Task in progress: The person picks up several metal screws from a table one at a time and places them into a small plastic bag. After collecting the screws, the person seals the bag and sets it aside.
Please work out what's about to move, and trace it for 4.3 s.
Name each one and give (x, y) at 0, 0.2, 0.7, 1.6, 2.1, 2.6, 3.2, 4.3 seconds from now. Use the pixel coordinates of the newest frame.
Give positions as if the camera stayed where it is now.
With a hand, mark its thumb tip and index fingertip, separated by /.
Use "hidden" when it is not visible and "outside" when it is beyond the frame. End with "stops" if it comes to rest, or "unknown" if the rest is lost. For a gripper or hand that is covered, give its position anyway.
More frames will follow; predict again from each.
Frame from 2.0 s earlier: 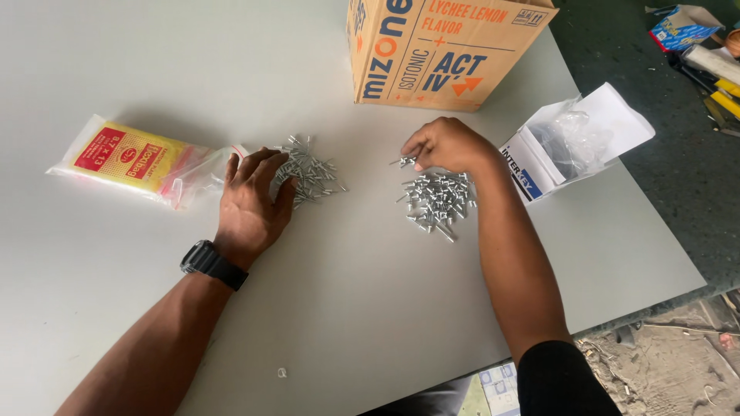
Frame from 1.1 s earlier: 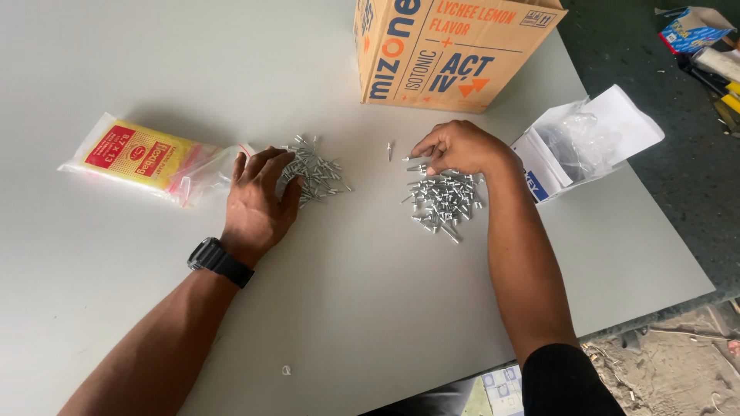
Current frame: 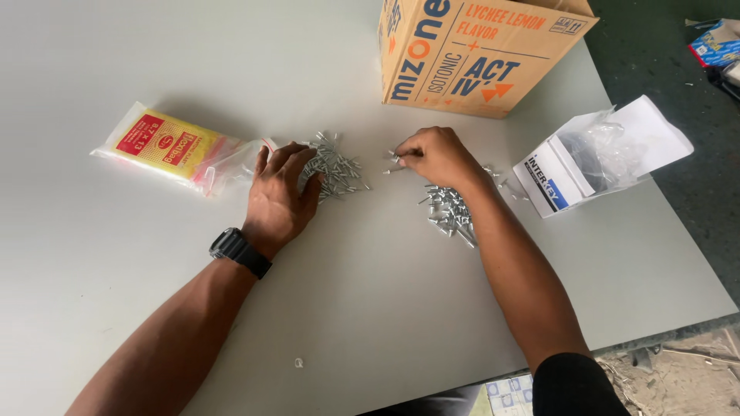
small bunch of silver rivets: (395, 157) (395, 172) (364, 173) hidden hidden hidden hidden hidden
small bunch of silver rivets: hidden hidden hidden (474, 170) (431, 160) stops
right hand: (409, 170)/(402, 160) (407, 192)/(399, 167) (371, 178)/(370, 169) (479, 164)/(472, 162) (439, 163)/(432, 160) (476, 176)/(467, 168) (471, 167)/(464, 162) (445, 158)/(432, 149)

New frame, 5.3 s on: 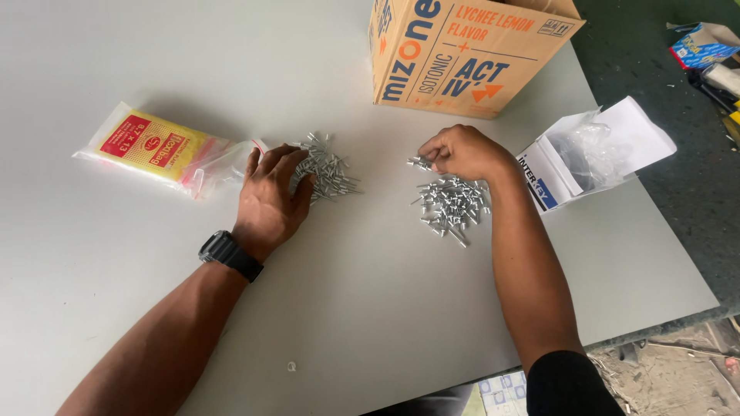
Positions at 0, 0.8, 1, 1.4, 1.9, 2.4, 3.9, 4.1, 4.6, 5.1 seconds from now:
small bunch of silver rivets: (420, 163) (349, 176) hidden hidden hidden hidden hidden hidden hidden hidden
left hand: (312, 178)/(306, 153) (297, 183)/(292, 159) (287, 182)/(282, 156) (314, 179)/(306, 155) stops
right hand: (428, 173)/(421, 158) (331, 183)/(333, 176) (331, 172)/(324, 164) (472, 181)/(456, 158) (469, 166)/(457, 157) (473, 173)/(464, 158) (472, 161)/(471, 162) (457, 158)/(459, 155) (473, 168)/(464, 156) (452, 178)/(447, 161)

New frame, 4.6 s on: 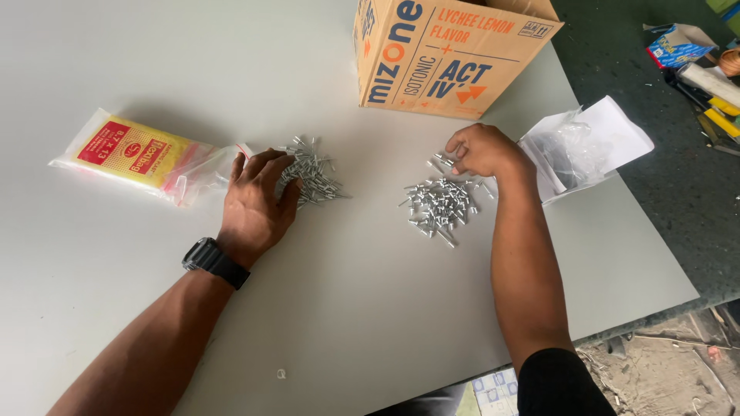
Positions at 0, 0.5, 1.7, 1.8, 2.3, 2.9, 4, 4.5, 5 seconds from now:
small bunch of silver rivets: (442, 161) (433, 159) (357, 168) (342, 173) hidden hidden hidden hidden hidden
right hand: (460, 168)/(451, 157) (439, 179)/(434, 162) (349, 178)/(350, 180) (343, 183)/(340, 183) (420, 178)/(410, 163) (433, 171)/(428, 166) (444, 163)/(440, 164) (436, 168)/(427, 164) (439, 161)/(430, 157)

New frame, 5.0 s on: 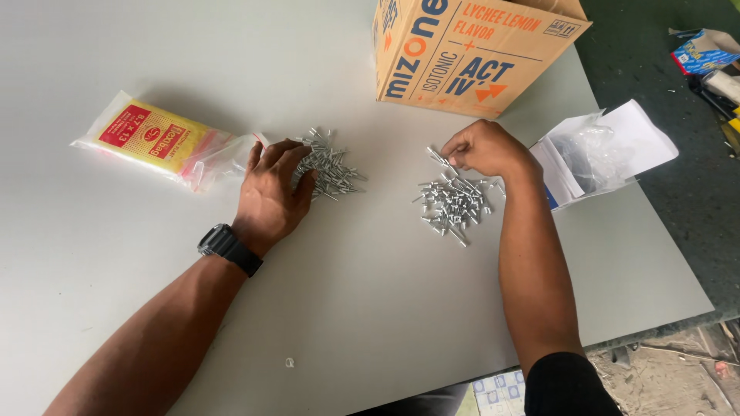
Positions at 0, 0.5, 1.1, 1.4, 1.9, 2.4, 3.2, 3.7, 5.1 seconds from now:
small bunch of silver rivets: (438, 156) (438, 157) (435, 155) (437, 157) (436, 155) (418, 147) (397, 155) (393, 152) (350, 169)
right hand: (455, 159)/(445, 154) (448, 178)/(443, 159) (445, 168)/(442, 154) (452, 179)/(445, 155) (444, 166)/(438, 158) (414, 151)/(411, 152) (411, 158)/(403, 150) (400, 170)/(391, 152) (340, 183)/(334, 166)

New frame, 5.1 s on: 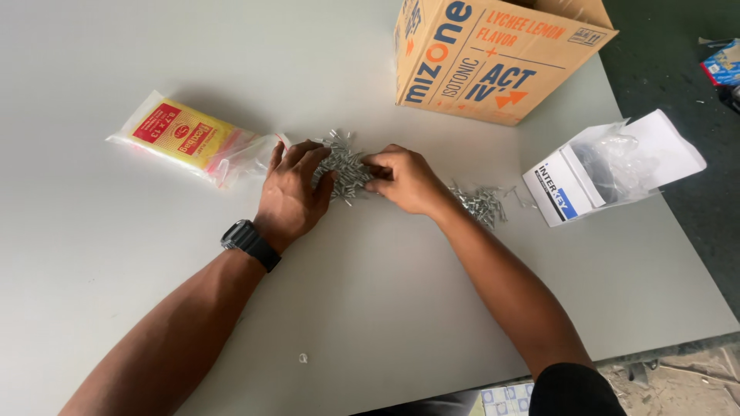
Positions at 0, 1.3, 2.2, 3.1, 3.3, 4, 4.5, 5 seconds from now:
small bunch of silver rivets: hidden (442, 177) (444, 176) (442, 175) (442, 174) (430, 165) (394, 159) hidden
right hand: (355, 185)/(351, 168) (456, 176)/(446, 170) (455, 176)/(446, 168) (452, 176)/(446, 169) (451, 184)/(445, 171) (435, 174)/(429, 168) (389, 162)/(386, 164) (403, 150)/(398, 136)

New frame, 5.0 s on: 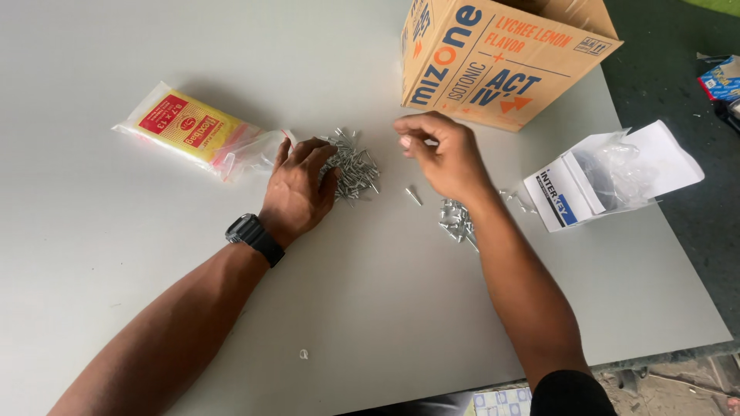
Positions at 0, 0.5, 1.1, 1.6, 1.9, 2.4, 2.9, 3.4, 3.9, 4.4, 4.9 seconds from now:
single silver rivet: (413, 195) (411, 189) (455, 188) hidden hidden hidden hidden hidden hidden hidden hidden
small bunch of silver rivets: hidden hidden hidden (443, 170) (444, 174) (444, 175) (445, 177) (444, 178) (435, 164) (379, 164) hidden
right hand: (410, 151)/(406, 137) (424, 185)/(419, 181) (453, 191)/(450, 185) (455, 175)/(445, 169) (457, 189)/(446, 169) (451, 199)/(446, 173) (447, 195)/(447, 175) (453, 183)/(447, 173) (438, 167)/(430, 162) (386, 164)/(377, 152) (443, 150)/(439, 133)

